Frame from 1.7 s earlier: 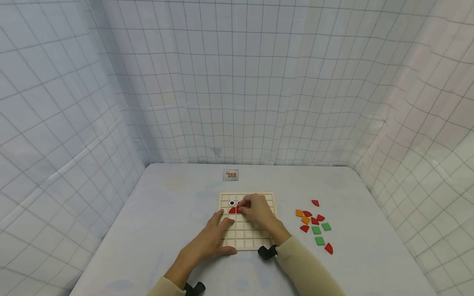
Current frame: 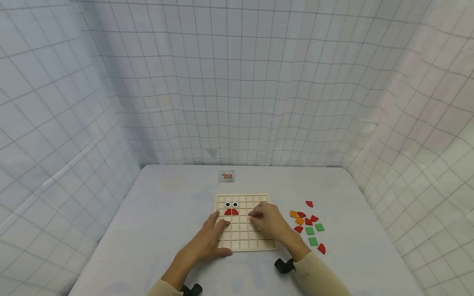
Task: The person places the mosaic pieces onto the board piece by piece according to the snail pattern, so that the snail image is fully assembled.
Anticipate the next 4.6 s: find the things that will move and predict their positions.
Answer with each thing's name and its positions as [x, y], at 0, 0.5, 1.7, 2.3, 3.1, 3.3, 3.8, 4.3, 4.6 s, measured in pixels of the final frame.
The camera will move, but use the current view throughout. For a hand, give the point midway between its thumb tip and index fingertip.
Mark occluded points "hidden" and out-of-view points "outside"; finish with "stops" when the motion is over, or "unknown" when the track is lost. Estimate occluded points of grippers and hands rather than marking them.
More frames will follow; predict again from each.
green square tile: [313, 242] hidden [312, 239] [306, 240] [296, 236] [291, 232] [270, 224] [252, 220] [245, 221]
right hand: [241, 218] [268, 223] [302, 242] [300, 242] [290, 237] [285, 234] [264, 224] [246, 220] [238, 220]

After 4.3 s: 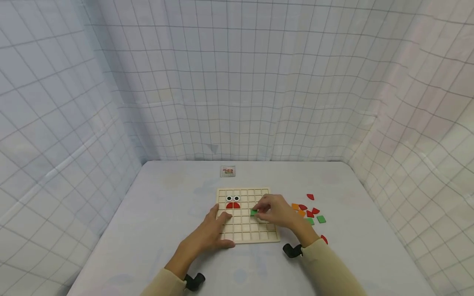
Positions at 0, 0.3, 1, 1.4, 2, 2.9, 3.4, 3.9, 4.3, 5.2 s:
green square tile: [254, 213] [246, 213] [239, 213] stops
right hand: [247, 213] [239, 214] [233, 214] [230, 213] [229, 213] [254, 207] [280, 204] [291, 205] stops

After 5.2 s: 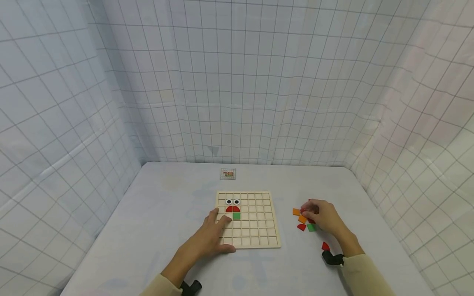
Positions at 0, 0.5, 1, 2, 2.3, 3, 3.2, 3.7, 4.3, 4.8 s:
red quarter-circle tile: [304, 211] [303, 203] [291, 204] [250, 220] [241, 224] stops
right hand: [294, 212] [293, 206] [282, 206] [245, 220] [234, 225] [229, 229] [230, 230] [229, 227] [230, 225] [244, 222]

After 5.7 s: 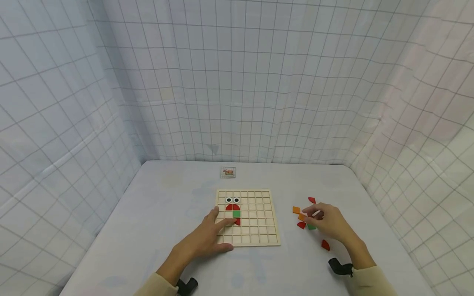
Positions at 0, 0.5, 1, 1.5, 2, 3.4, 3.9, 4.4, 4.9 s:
green square tile: [311, 226] [311, 226] [311, 225] [311, 224] [305, 219] [255, 223] [248, 222] stops
right hand: [295, 218] [303, 227] [303, 228] [302, 226] [295, 222] [248, 224] [242, 223] [238, 224] [237, 224]

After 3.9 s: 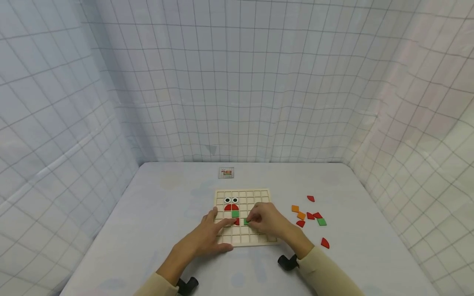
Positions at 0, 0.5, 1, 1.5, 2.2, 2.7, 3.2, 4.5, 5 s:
right hand: [241, 223] [237, 224] [236, 224] [243, 223] [276, 216] [299, 215] [313, 223] [309, 226] [306, 224]

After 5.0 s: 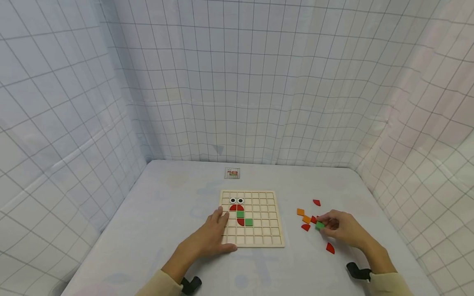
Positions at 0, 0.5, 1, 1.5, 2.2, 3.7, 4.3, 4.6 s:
green square tile: [320, 225] [309, 224] [292, 222] [276, 223] [260, 224] stops
right hand: [311, 227] [301, 226] [286, 224] [268, 224] [253, 225] [255, 220] [286, 216] [295, 222]

